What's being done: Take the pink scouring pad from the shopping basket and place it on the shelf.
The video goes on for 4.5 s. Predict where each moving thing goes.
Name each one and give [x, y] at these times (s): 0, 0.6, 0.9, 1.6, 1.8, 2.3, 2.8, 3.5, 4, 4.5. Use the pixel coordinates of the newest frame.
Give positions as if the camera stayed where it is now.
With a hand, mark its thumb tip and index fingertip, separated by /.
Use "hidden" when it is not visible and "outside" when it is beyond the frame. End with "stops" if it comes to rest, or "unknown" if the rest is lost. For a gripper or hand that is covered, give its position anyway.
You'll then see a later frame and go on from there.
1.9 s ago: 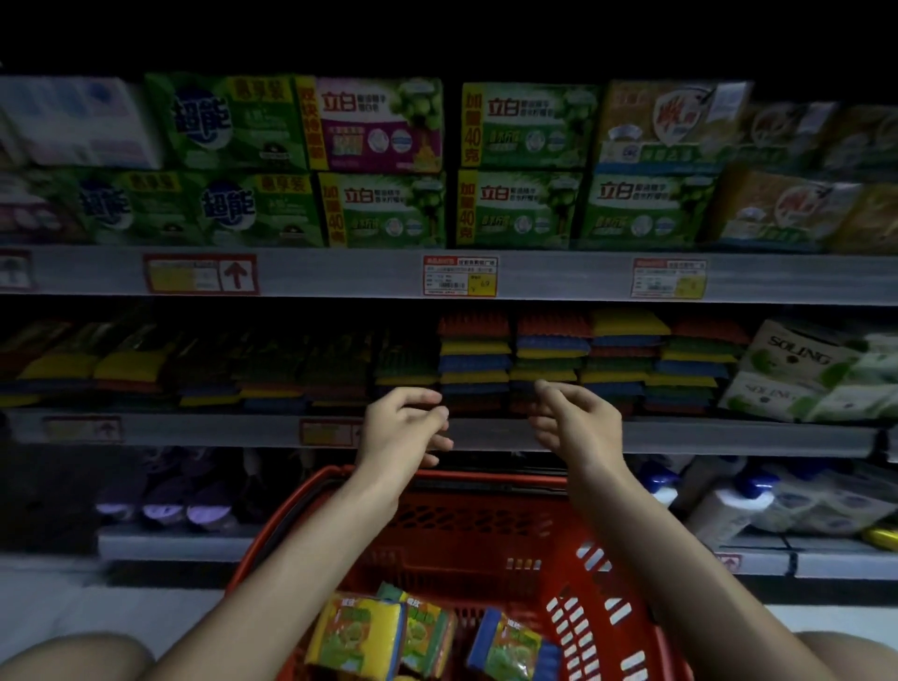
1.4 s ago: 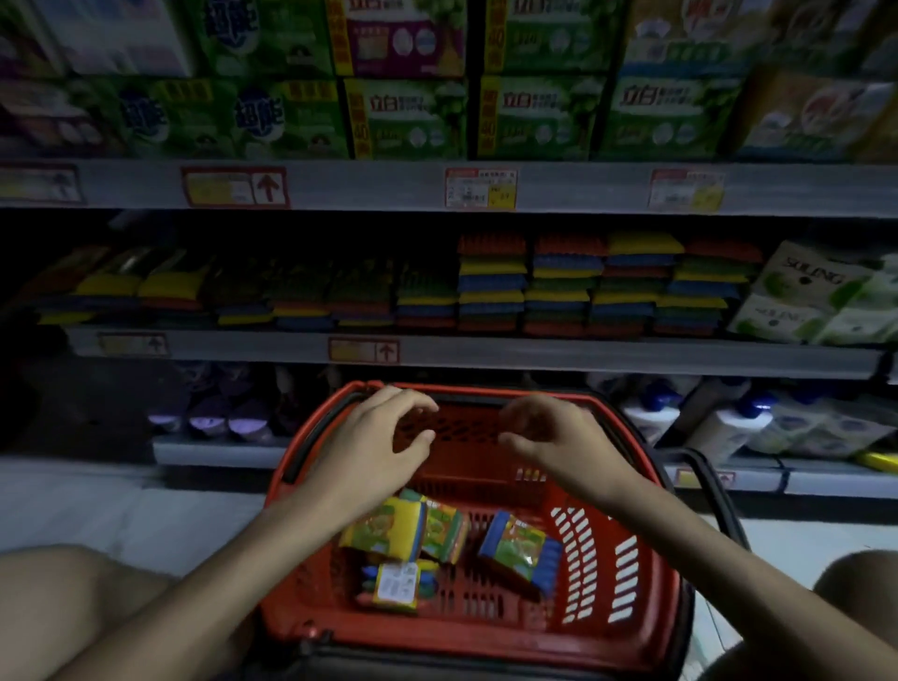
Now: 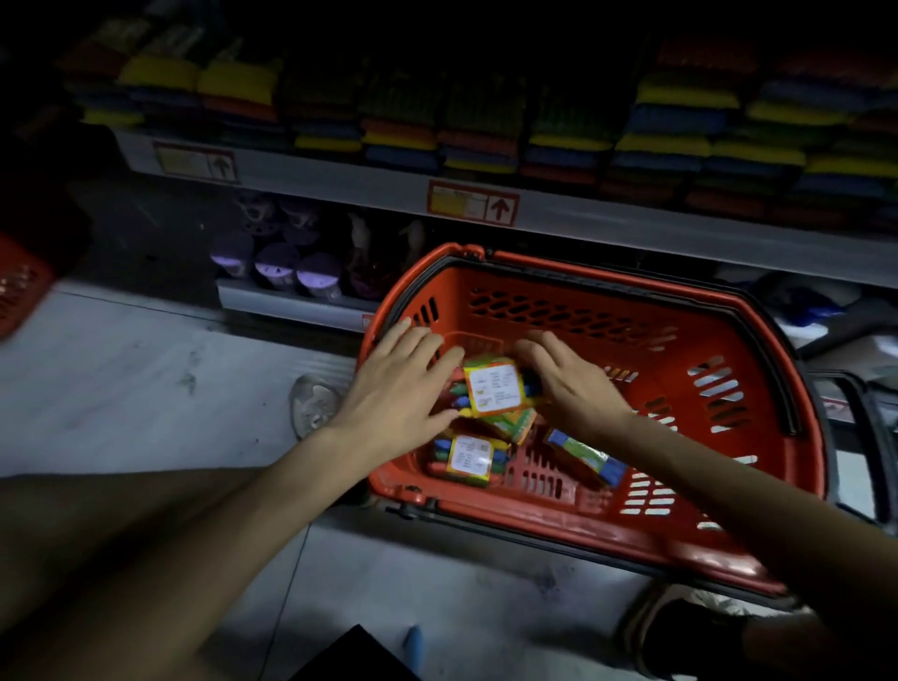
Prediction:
pink scouring pad pack: [494, 388] [472, 333] [476, 357] [475, 345] [476, 340] [488, 312] [510, 263] [595, 233] [589, 225] [618, 219]
pink scouring pad pack: [469, 458] [469, 458] [460, 456] [509, 428] [534, 410] [568, 384] [625, 366] [710, 355] [721, 352] [682, 361]
left hand: [454, 414]/[453, 349] [472, 381]/[441, 297] [474, 405]/[448, 311] [476, 393]/[446, 301] [476, 388]/[443, 299] [498, 357]/[448, 279] [534, 305]/[471, 227] [580, 225]/[540, 187] [594, 194]/[560, 127] [646, 188]/[590, 152]
right hand: [530, 394]/[515, 345] [532, 386]/[534, 353] [465, 470]/[469, 436] [489, 439]/[492, 384] [525, 399]/[526, 371] [552, 328]/[561, 336] [598, 313]/[593, 260] [692, 294]/[670, 221] [694, 243]/[658, 198] [656, 252]/[643, 204]

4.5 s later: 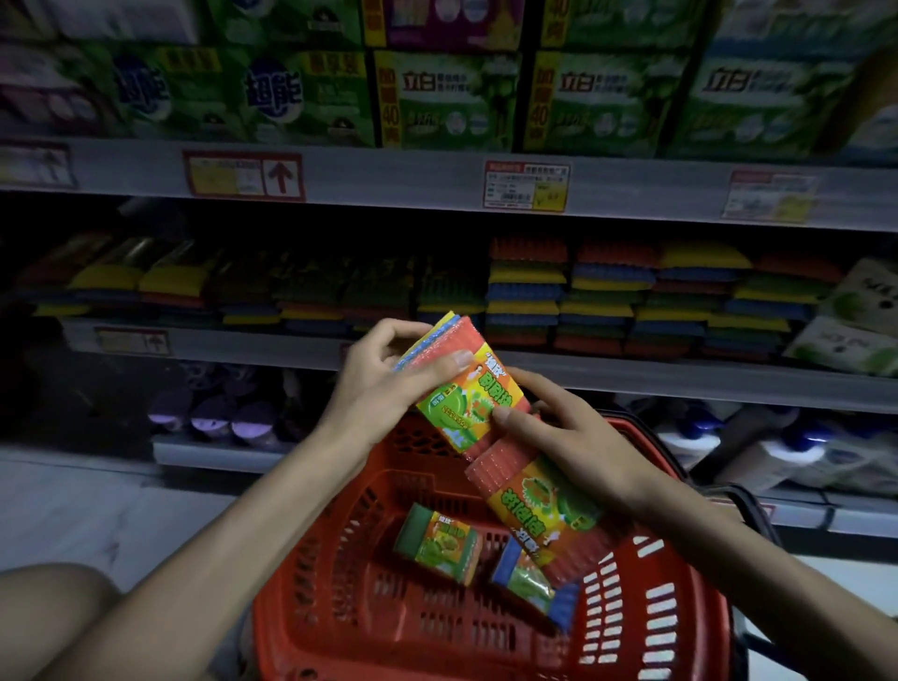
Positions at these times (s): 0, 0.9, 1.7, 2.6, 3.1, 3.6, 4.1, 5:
pink scouring pad pack: [463, 385] [416, 334] [414, 273] [438, 267] [442, 263] stops
pink scouring pad pack: [542, 504] [499, 522] [429, 450] [422, 378] [431, 377] [444, 385] [482, 374] [515, 379]
left hand: [474, 362]/[441, 330] [401, 329]/[399, 325] [389, 295]/[374, 303] [388, 307]/[386, 273] [408, 287]/[385, 273] [404, 290]/[394, 294] [426, 302]/[427, 311] [427, 307]/[414, 308]
right hand: [500, 408]/[493, 365] [472, 417]/[467, 353] [441, 357]/[450, 298] [435, 301]/[467, 272] [450, 300]/[483, 264] [466, 312]/[484, 280] [512, 302]/[512, 304] [533, 304]/[535, 309]

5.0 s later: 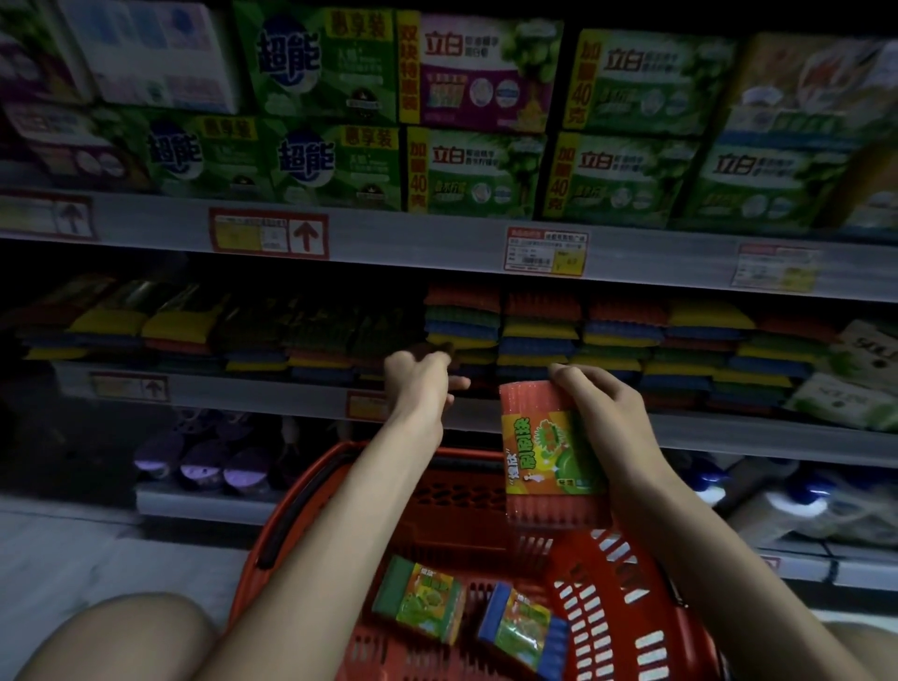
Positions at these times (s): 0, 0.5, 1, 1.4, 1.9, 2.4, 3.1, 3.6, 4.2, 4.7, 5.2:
pink scouring pad pack: [553, 454] [554, 456] [549, 455] [545, 462] [461, 424] [480, 400] [376, 368] [340, 327] [384, 313] stops
left hand: [439, 358]/[424, 358] [436, 353]/[431, 358] [480, 371]/[481, 384] [572, 491]/[507, 426] [453, 406]/[418, 373] [398, 397]/[382, 397] [371, 414]/[338, 397] [304, 352]/[294, 350] [334, 361]/[333, 321] [341, 354]/[328, 319] [341, 357]/[335, 332]
right hand: [551, 363]/[550, 365] [554, 368]/[550, 372] [558, 360]/[539, 388] [574, 371]/[527, 412] [512, 436]/[496, 402] [503, 452]/[512, 409] [400, 418]/[416, 406] [340, 418]/[359, 361] [389, 382]/[420, 326] [400, 386]/[426, 327] [412, 388]/[425, 339]

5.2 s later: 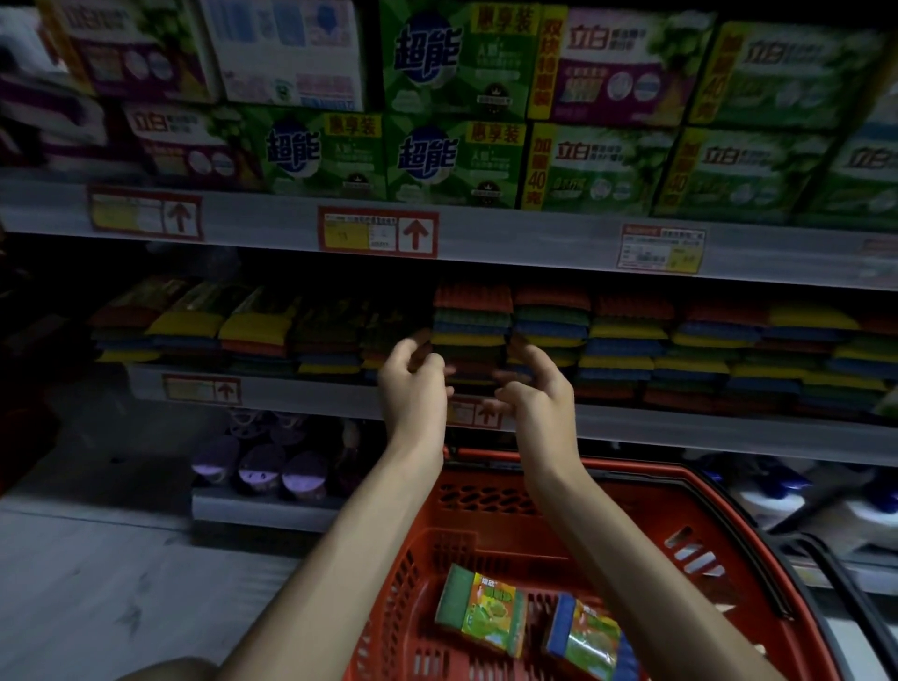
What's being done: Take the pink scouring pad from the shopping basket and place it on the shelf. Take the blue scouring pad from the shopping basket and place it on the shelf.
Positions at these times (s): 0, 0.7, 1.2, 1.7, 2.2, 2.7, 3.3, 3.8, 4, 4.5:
green and blue scouring pad pack: [481, 611] [481, 611] [481, 611] [481, 611] [481, 611] [481, 611] [481, 611] [490, 605] [495, 611] [515, 592]
blue scouring pad pack: [589, 639] [589, 639] [589, 639] [589, 639] [589, 639] [589, 639] [589, 639] [577, 629] [574, 627] [639, 580]
left hand: [430, 359]/[417, 334] [426, 366]/[414, 339] [434, 374]/[420, 350] [431, 370]/[413, 343] [443, 367]/[413, 337] [473, 442]/[467, 392] [518, 644]/[530, 567] [478, 653]/[520, 576] [476, 648]/[515, 566] [551, 642]/[500, 552]
right hand: [506, 390]/[513, 341] [498, 398]/[510, 345] [494, 397]/[514, 348] [490, 392]/[511, 342] [490, 392]/[504, 346] [531, 445]/[531, 387] [589, 657]/[593, 601] [570, 677]/[569, 575] [561, 663]/[556, 581] [618, 596]/[613, 536]

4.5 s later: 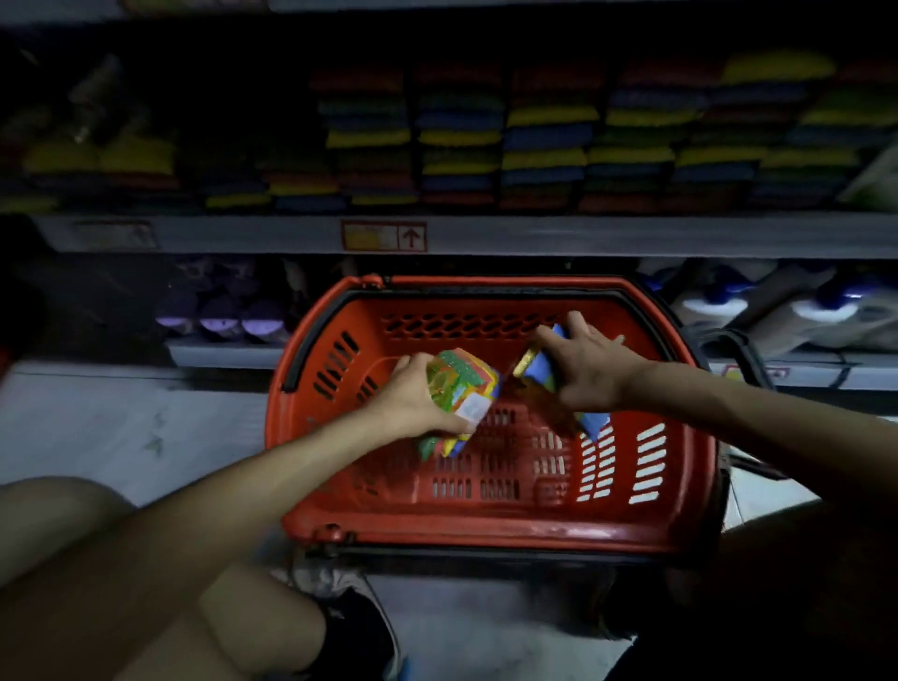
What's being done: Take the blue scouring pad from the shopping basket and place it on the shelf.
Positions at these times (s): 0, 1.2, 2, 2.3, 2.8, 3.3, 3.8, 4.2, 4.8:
green and blue scouring pad pack: [457, 402] [344, 330] [276, 323] [288, 332] [295, 297] [262, 269] [269, 240] [276, 268] [210, 190]
blue scouring pad pack: [561, 382] [427, 333] [357, 390] [377, 422] [385, 448] [352, 464] [324, 406] [343, 396] [261, 426]
left hand: [472, 432]/[438, 369] [292, 295]/[352, 304] [159, 264]/[226, 283] [142, 235]/[242, 281] [198, 323]/[213, 258] [166, 208]/[220, 241] [171, 231]/[224, 261] [207, 315]/[201, 202] [173, 240]/[169, 226]
right hand: [535, 394]/[540, 347] [432, 239]/[438, 257] [317, 373]/[291, 217] [324, 404]/[298, 268] [320, 403]/[329, 268] [279, 412]/[284, 255] [265, 345]/[303, 178] [285, 343]/[282, 180] [185, 372]/[229, 230]

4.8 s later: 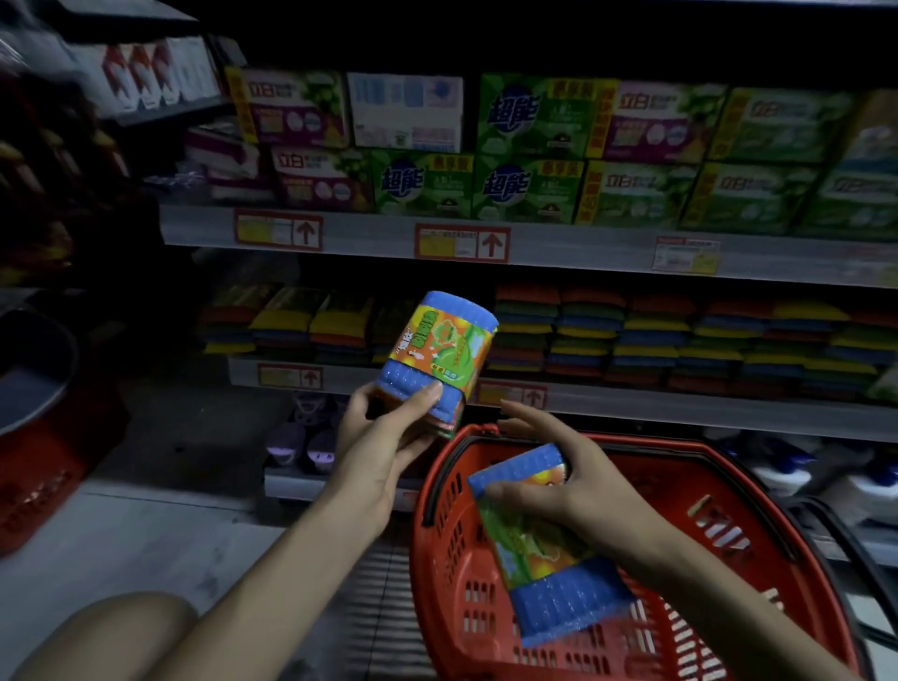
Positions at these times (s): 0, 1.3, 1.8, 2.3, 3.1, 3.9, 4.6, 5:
green and blue scouring pad pack: [438, 358] [453, 307] stops
blue scouring pad pack: [549, 542] [474, 421] [477, 419] [479, 427] [488, 431] [582, 534] [559, 491] [531, 454]
left hand: [440, 395]/[411, 382] [425, 367]/[413, 329] [430, 352]/[418, 324] [425, 356]/[418, 332] [425, 361]/[420, 334] [544, 512]/[536, 452] [526, 475]/[522, 444] [489, 426]/[507, 425]
right hand: [489, 494]/[498, 393] [447, 380]/[471, 316] [443, 378]/[481, 319] [439, 382]/[480, 322] [444, 387]/[486, 327] [524, 513]/[540, 395] [588, 525]/[593, 399] [596, 463]/[588, 423]

